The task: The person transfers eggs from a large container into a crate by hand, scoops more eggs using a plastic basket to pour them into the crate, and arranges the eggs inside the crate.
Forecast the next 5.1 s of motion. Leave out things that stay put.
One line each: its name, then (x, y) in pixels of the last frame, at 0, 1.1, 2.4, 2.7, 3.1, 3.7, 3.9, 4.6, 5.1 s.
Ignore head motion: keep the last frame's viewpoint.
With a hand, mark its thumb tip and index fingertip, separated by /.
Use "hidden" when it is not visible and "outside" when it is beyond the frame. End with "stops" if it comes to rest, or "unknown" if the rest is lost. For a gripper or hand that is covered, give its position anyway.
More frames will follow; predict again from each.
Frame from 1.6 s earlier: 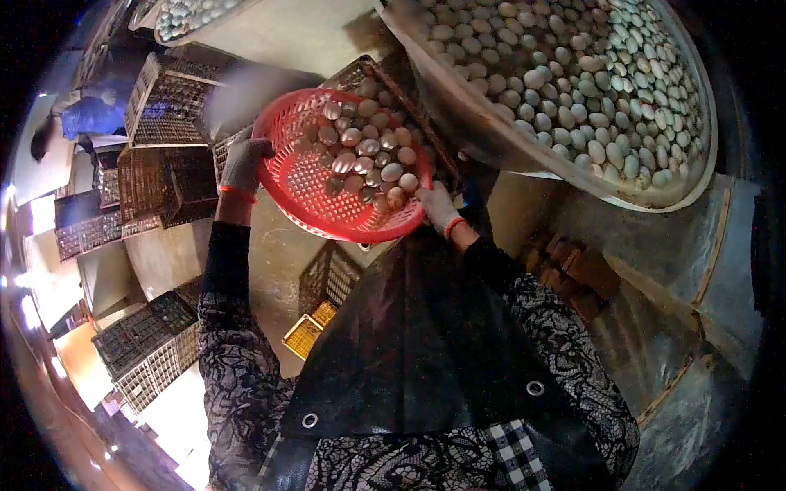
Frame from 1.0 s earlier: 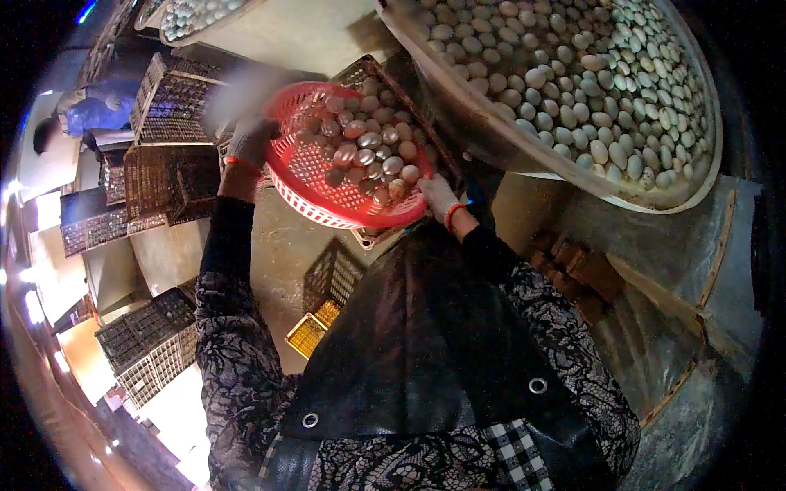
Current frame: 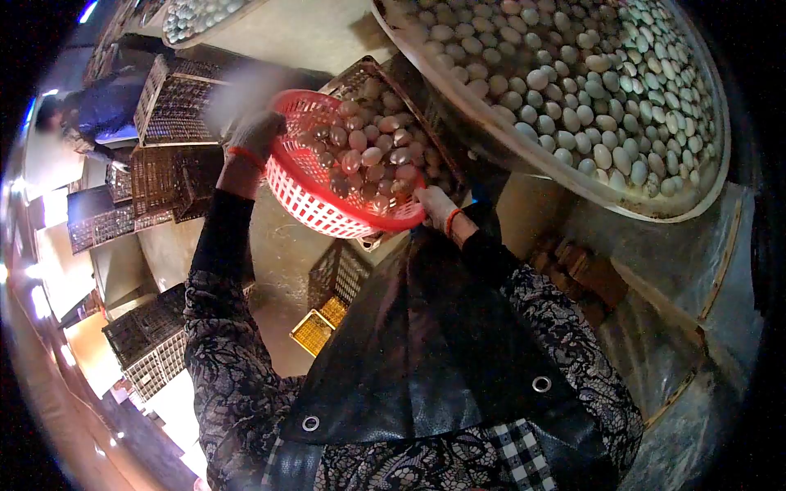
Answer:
red plastic basket: (343, 166) (336, 164) (326, 190) (316, 180) (322, 190) (329, 207) (333, 212) (302, 171) (301, 188)
left hand: (280, 131)/(278, 128) (276, 99)/(279, 99) (264, 122)/(268, 121) (258, 119)/(260, 123) (265, 122)/(271, 118) (264, 143)/(267, 128) (264, 152)/(265, 136) (244, 108)/(252, 97) (245, 113)/(253, 107)
right hand: (416, 195)/(416, 205) (404, 187)/(401, 194) (394, 208)/(394, 219) (388, 191)/(386, 201) (394, 202)/(394, 213) (404, 218)/(402, 231) (411, 226)/(409, 236) (374, 183)/(373, 192) (375, 205)/(378, 215)

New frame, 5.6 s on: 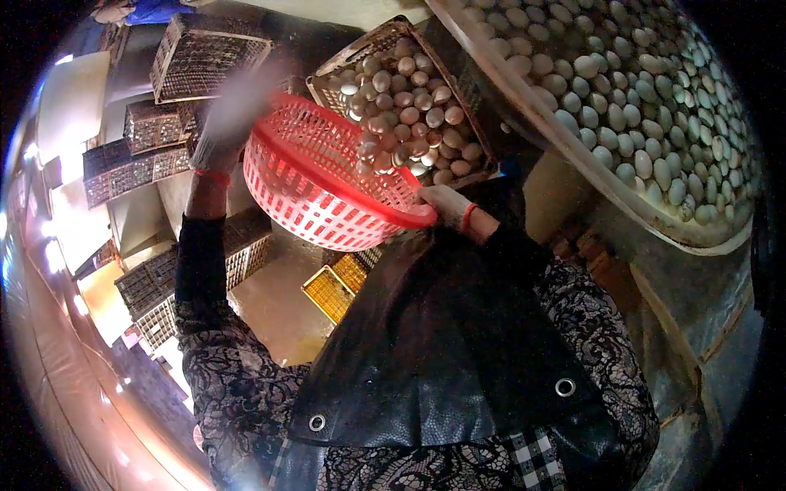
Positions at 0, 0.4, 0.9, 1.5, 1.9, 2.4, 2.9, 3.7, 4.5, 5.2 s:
red plastic basket: (334, 173) (355, 188) (366, 189) (356, 212) (320, 223) outside (685, 48) (677, 47) stops
left hand: (265, 99)/(270, 86) (289, 104)/(285, 91) (298, 91)/(303, 85) (245, 138)/(255, 123) (180, 215)/(188, 193) (291, 120)/(276, 102) (427, 123)/(426, 101) (393, 85)/(388, 68) (395, 90)/(386, 70) (388, 92)/(385, 74)
right hand: (417, 197)/(419, 203) (439, 207)/(436, 215) (447, 215)/(439, 217) (446, 221)/(437, 218) (425, 201)/(422, 202) (636, 90)/(643, 69) (710, 130)/(709, 127) (427, 99)/(412, 72) (386, 59)/(381, 43) (389, 63)/(373, 51)

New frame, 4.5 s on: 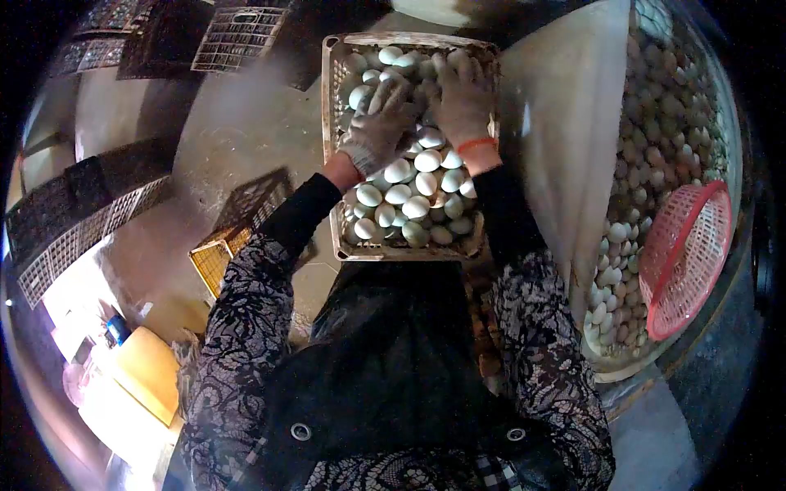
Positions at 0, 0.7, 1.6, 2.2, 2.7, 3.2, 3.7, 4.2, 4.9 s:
left hand: (411, 124)/(420, 94) (395, 113)/(406, 90) (389, 81)/(392, 49) (384, 91)/(396, 62) (393, 189)/(400, 153) (397, 151)/(403, 123) (393, 262)/(405, 250) (405, 233)/(415, 220) (398, 239)/(413, 218)
right hand: (428, 80)/(437, 56) (428, 87)/(422, 61) (417, 160)/(415, 136) (420, 123)/(427, 102) (392, 103)/(383, 71) (423, 190)/(414, 167) (446, 247)/(439, 236) (453, 208)/(450, 187) (434, 196)/(436, 170)

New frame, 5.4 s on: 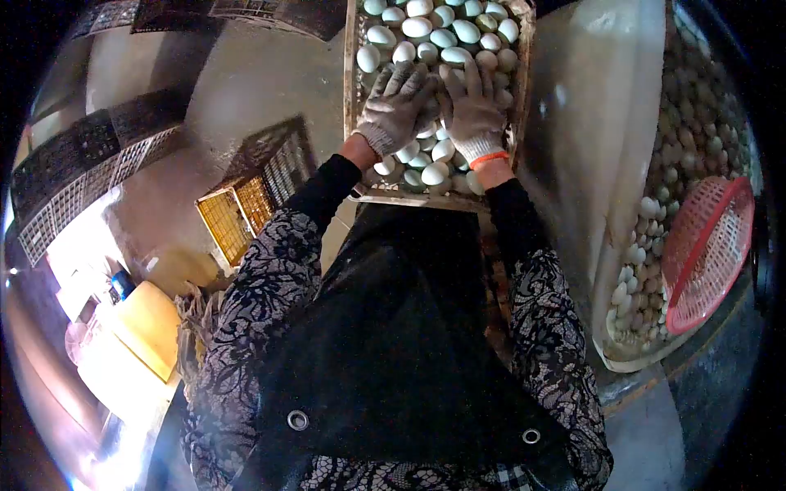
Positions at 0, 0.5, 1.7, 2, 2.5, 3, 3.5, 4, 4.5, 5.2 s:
left hand: (432, 114)/(436, 81) (390, 81)/(395, 46) (391, 144)/(395, 124) (404, 165)/(411, 146) (383, 95)/(386, 60) (380, 67)/(379, 39) (392, 31)/outside (394, 41)/(396, 4) (403, 35)/(405, 6) (413, 106)/(426, 80)
right hand: (446, 98)/(448, 70) (453, 87)/(451, 65) (426, 115)/(429, 87) (427, 113)/(431, 87) (435, 105)/(429, 83) (406, 48)/(385, 17) (405, 31)/outside (416, 38)/(416, 9) (438, 30)/(443, 0) (463, 60)/(475, 39)

